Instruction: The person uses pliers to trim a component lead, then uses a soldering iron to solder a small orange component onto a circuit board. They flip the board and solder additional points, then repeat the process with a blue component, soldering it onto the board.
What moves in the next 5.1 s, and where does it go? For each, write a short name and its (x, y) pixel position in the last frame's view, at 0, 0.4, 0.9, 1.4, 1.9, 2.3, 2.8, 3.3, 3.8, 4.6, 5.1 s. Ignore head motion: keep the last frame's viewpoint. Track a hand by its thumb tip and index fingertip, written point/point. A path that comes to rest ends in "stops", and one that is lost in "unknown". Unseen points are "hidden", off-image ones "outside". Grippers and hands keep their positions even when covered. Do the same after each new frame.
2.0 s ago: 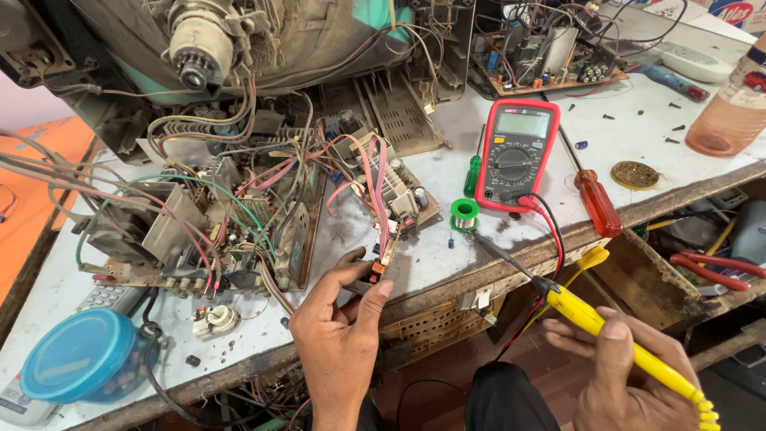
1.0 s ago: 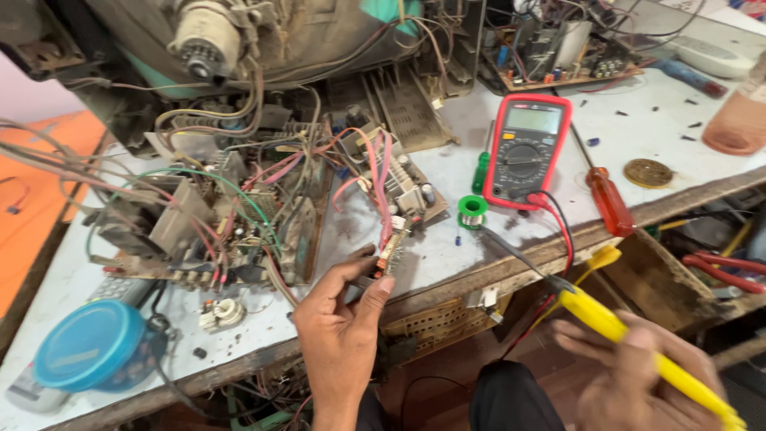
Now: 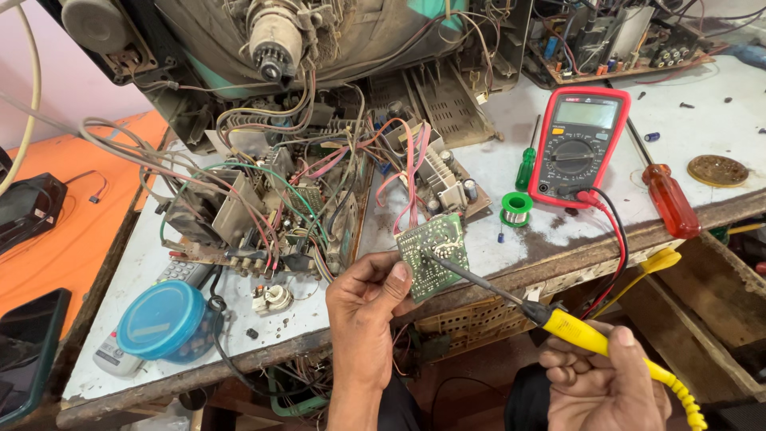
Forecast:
yellow soldering iron: (576, 332) (570, 336) (551, 328) (569, 331) (554, 326) (570, 331) (606, 349) (621, 261) (554, 193) (667, 304) (714, 324)
small green circuit board with white socket: (433, 256) (433, 256) (432, 257) (434, 256) (433, 256) (433, 256) (432, 257) (439, 241) (434, 244) (433, 256) (433, 256)
small blue capacitor: (500, 238) (500, 238) (500, 238) (500, 238) (500, 238) (500, 238) (500, 238) (500, 238) (502, 238) (545, 334) (551, 340)
left hand: (402, 264)/(410, 261) (402, 265)/(409, 258) (400, 264)/(409, 257) (400, 263)/(410, 259) (399, 262)/(409, 262) (399, 263)/(410, 257) (397, 263)/(408, 257) (429, 276)/(422, 254) (444, 286)/(421, 262) (542, 355)/(546, 332) (552, 366)/(544, 346)
right hand: (629, 335)/(587, 329) (621, 339)/(583, 332) (585, 325)/(560, 326) (612, 336)/(584, 329) (592, 325)/(564, 326) (614, 331)/(577, 328) (669, 372)/(640, 363) (567, 284)/(608, 267) (492, 241)/(525, 216) (571, 346)/(670, 330) (592, 356)/(710, 354)

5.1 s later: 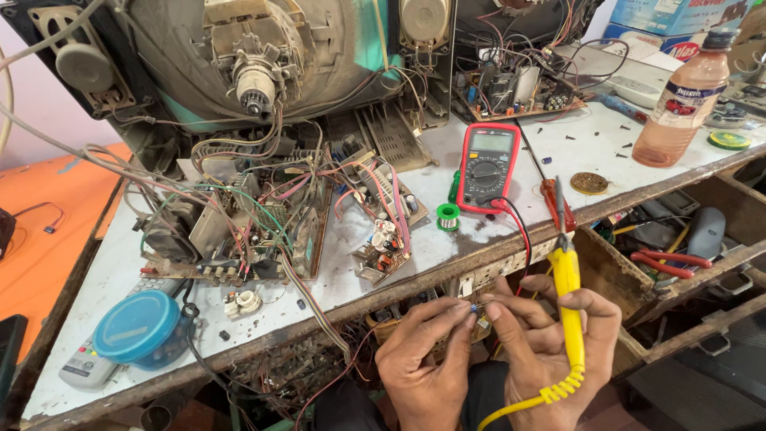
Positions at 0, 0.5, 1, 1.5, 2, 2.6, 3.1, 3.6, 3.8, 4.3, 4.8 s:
yellow soldering iron: (566, 274) (588, 289) (614, 269) (642, 149) (620, 140) (609, 142) (645, 145) (611, 229) (610, 235) (602, 251) (598, 250)
small blue capacitor: (474, 309) (475, 314) (393, 304) (430, 310) (445, 313) (447, 316) (476, 298) (533, 261) (516, 262) (508, 263) (470, 271)
round tin of soldering flux: (589, 183) (589, 183) (589, 183) (589, 183) hidden hidden (597, 179) (546, 271) (540, 277) (535, 284) (533, 282)
left hand: (470, 320)/(461, 303) (468, 325)/(462, 310) (381, 313)/(378, 301) (420, 312)/(419, 303) (440, 315)/(436, 305) (452, 315)/(445, 303) (465, 309)/(472, 289) (516, 273)/(518, 251) (504, 274)/(503, 254) (494, 273)/(496, 253) (485, 296)/(495, 264)
right hand: (498, 311)/(566, 295) (503, 312)/(581, 313) (546, 276)/(590, 290) (581, 192)/(628, 164) (584, 182)/(608, 157) (588, 187)/(603, 162) (584, 201)/(630, 171) (535, 306)/(607, 270) (531, 310)/(602, 279) (524, 319)/(595, 289) (523, 316)/(587, 288)

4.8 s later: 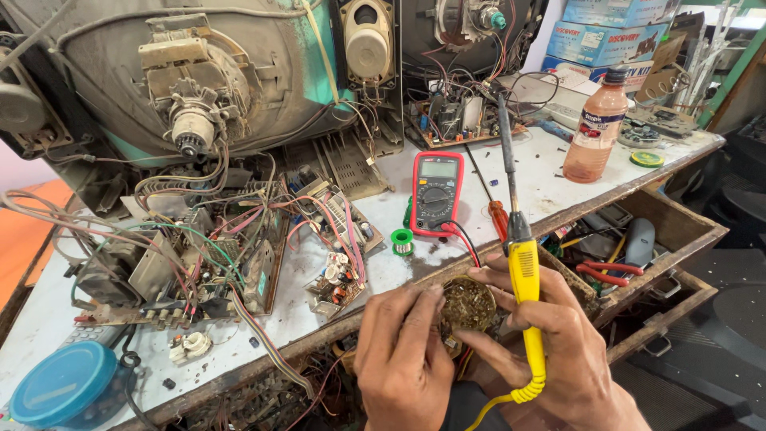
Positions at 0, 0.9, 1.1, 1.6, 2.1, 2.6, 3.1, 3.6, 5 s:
yellow soldering iron: (524, 271) (592, 196) (570, 179) (550, 179) (454, 268) (404, 272) stops
small blue capacitor: (413, 298) (356, 314) (295, 322) (316, 296) (319, 286) hidden hidden hidden hidden
round tin of soldering flux: (468, 305) (547, 217) (536, 209) (511, 212) (486, 214) stops
left hand: (427, 322)/(431, 290) (349, 319)/(341, 308) (285, 332)/(280, 324) (309, 303)/(306, 290) (316, 295)/(313, 278) (320, 297)/(320, 275) (327, 299)/(326, 284) (327, 301)/(328, 286) (321, 320)/(330, 295)
right hand: (466, 339)/(515, 309) (534, 236)/(580, 218) (528, 223)/(560, 198) (520, 216)/(544, 202) (421, 301)/(445, 295) (371, 314)/(397, 299) (368, 311)/(391, 294) (367, 310)/(393, 292) (363, 315)/(391, 294)

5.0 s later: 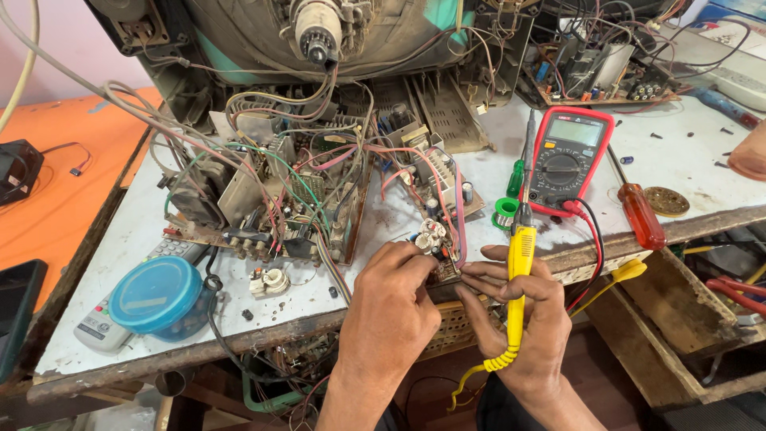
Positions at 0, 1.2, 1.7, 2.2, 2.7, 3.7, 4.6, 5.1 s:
yellow soldering iron: (521, 253) (522, 255) (519, 256) (521, 254) (521, 255) (525, 258) (525, 264) (522, 270)
left hand: (416, 288)/(432, 263) (423, 272)/(434, 245) (431, 290)/(423, 253) (430, 289)/(419, 250) (426, 293)/(430, 254) (422, 291)/(415, 263) (424, 275)/(419, 256) (432, 278)/(429, 257)
right hand: (462, 292)/(510, 279) (461, 293)/(512, 282) (459, 292)/(509, 282) (458, 292)/(510, 281) (457, 292)/(509, 282) (456, 294)/(513, 286) (455, 291)/(512, 290) (454, 294)/(511, 295)

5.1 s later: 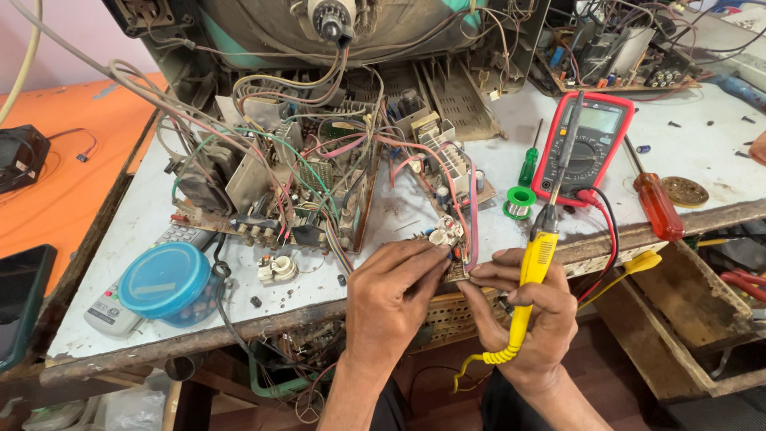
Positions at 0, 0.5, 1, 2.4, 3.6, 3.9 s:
right hand: (465, 283)/(524, 285) (469, 285)/(522, 292) (468, 288)/(519, 294) (476, 284)/(525, 292) (475, 287)/(522, 293) (480, 292)/(522, 295)

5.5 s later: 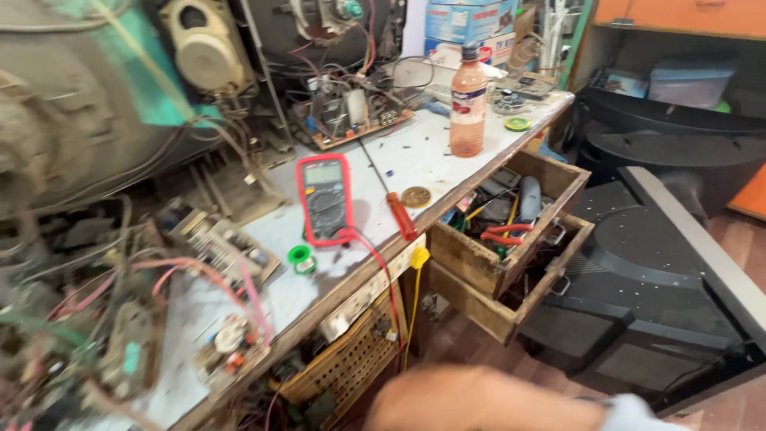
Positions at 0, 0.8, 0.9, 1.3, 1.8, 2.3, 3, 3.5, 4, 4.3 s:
black-handled cutting pliers: hidden hidden hidden hidden hidden (527, 218) (390, 404) (384, 417) (393, 407) (387, 418)
left hand: (396, 387)/(397, 376) (427, 356)/(425, 351) (418, 360)/(416, 356) unknown

